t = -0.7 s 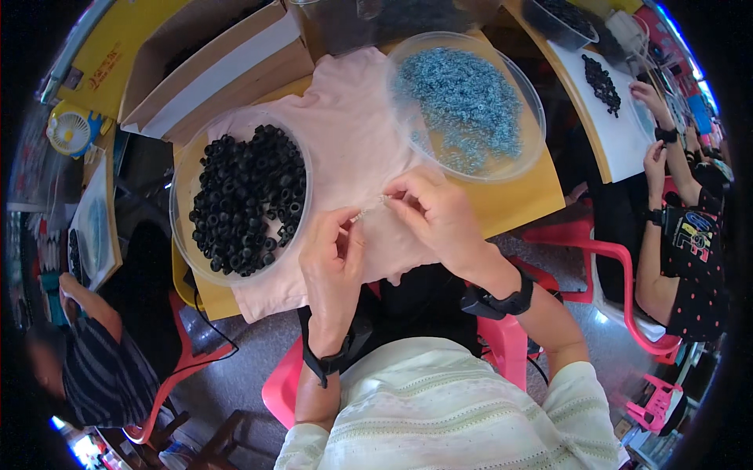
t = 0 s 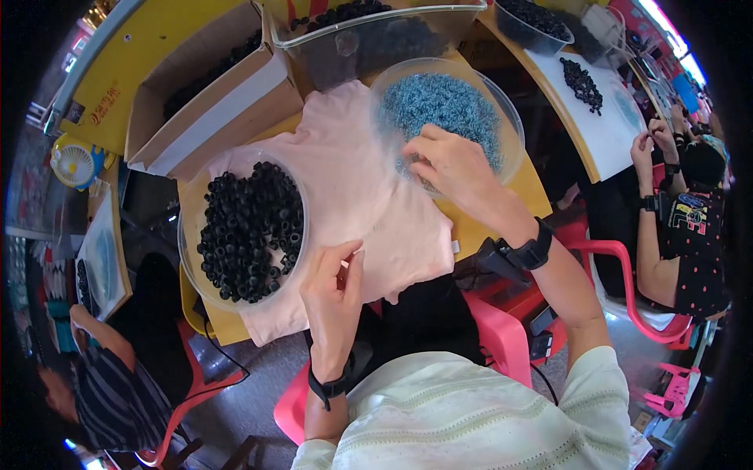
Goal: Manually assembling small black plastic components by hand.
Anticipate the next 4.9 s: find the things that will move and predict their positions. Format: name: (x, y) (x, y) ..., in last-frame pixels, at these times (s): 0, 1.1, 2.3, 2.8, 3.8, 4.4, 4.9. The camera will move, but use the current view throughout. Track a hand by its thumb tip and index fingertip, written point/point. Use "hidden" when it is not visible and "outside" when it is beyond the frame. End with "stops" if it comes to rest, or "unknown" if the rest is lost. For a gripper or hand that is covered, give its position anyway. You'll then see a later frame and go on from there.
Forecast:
left hand: (359, 257)/(357, 244) (357, 249)/(358, 239) (347, 251)/(342, 234) (346, 254)/(343, 238) (355, 258)/(346, 234) (360, 255)/(358, 240) (336, 253)/(346, 250)
right hand: (417, 163)/(417, 158) (377, 248)/(381, 237) (432, 154)/(432, 141) (416, 174)/(410, 166) (373, 251)/(366, 239) (374, 247)/(375, 245) (387, 244)/(382, 232)

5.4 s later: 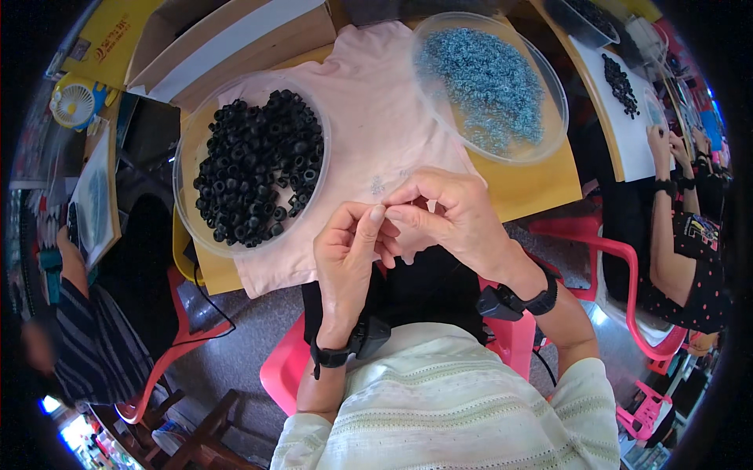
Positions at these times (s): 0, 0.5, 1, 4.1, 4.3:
left hand: (374, 207)/(386, 218) (363, 203)/(373, 215) (344, 219)/(343, 201) (343, 244)/(342, 215) (339, 254)/(338, 229)
right hand: (397, 212)/(395, 205) (401, 217)/(398, 208) (432, 199)/(433, 190) unknown

